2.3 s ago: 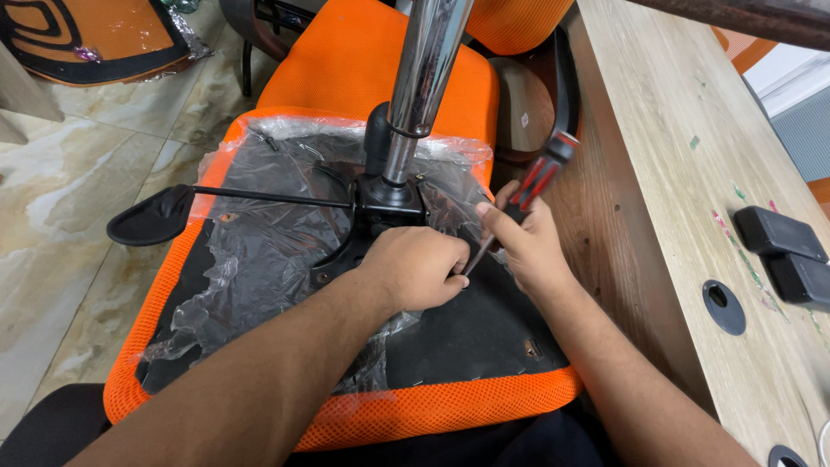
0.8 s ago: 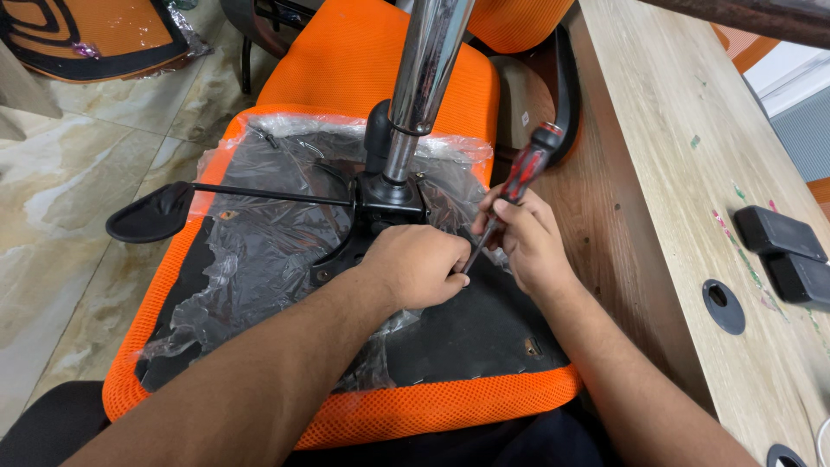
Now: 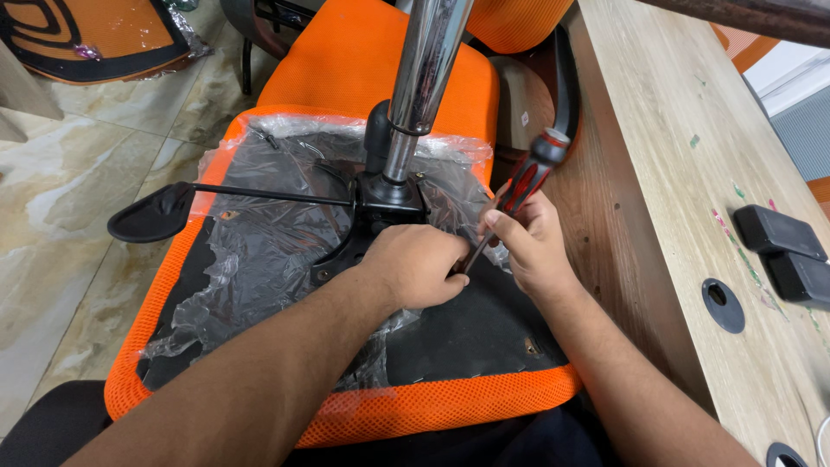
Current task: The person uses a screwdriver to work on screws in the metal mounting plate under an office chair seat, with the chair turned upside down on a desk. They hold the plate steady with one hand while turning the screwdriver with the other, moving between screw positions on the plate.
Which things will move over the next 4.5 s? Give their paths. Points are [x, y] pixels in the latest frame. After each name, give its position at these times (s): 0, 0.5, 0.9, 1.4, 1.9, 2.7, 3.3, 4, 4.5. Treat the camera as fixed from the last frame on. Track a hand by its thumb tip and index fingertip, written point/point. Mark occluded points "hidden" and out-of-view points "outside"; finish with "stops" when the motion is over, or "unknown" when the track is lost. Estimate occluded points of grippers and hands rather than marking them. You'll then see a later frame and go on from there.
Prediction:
red and black screwdriver: [514, 198] [516, 195] [513, 195] [516, 196] [517, 198] [534, 210] [518, 198] [522, 201] [527, 203]
right hand: [493, 216]/[496, 203] [496, 204]/[497, 204] [506, 208]/[497, 196] [521, 204]/[504, 192] [522, 202]/[505, 190] [504, 198]/[513, 200] [506, 203]/[508, 193] [502, 199]/[501, 197] [497, 199]/[502, 199]

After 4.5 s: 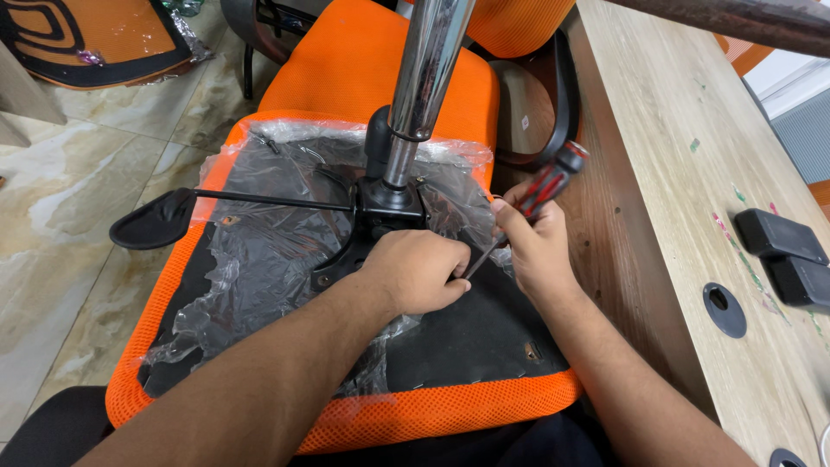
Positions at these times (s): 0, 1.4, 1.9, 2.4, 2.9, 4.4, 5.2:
right hand: [497, 204]/[502, 204] [519, 203]/[502, 198] [514, 201]/[507, 200] [519, 202]/[514, 198] [515, 202]/[516, 200] [532, 214]/[500, 190] [512, 200]/[520, 195]

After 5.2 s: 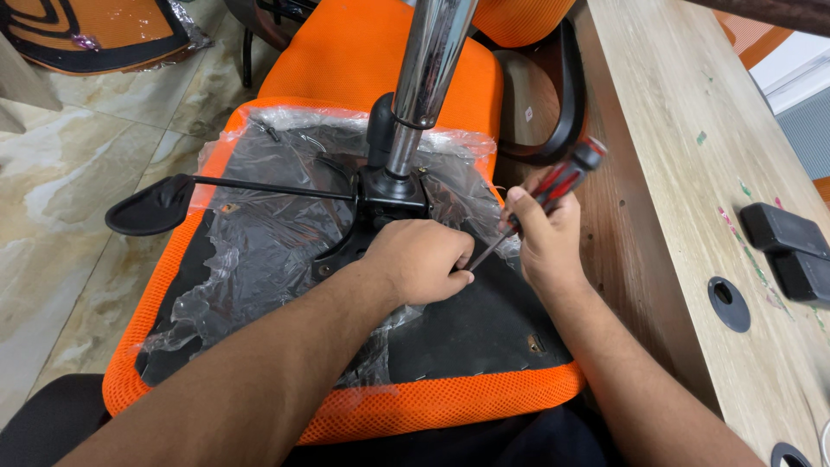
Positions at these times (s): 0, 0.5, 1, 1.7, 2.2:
red and black screwdriver: [538, 201] [524, 195] [503, 186] [525, 194] [514, 192]
right hand: [516, 191]/[524, 186] [507, 190]/[520, 183] [502, 183]/[494, 165] [506, 183]/[509, 179] [525, 185]/[519, 173]

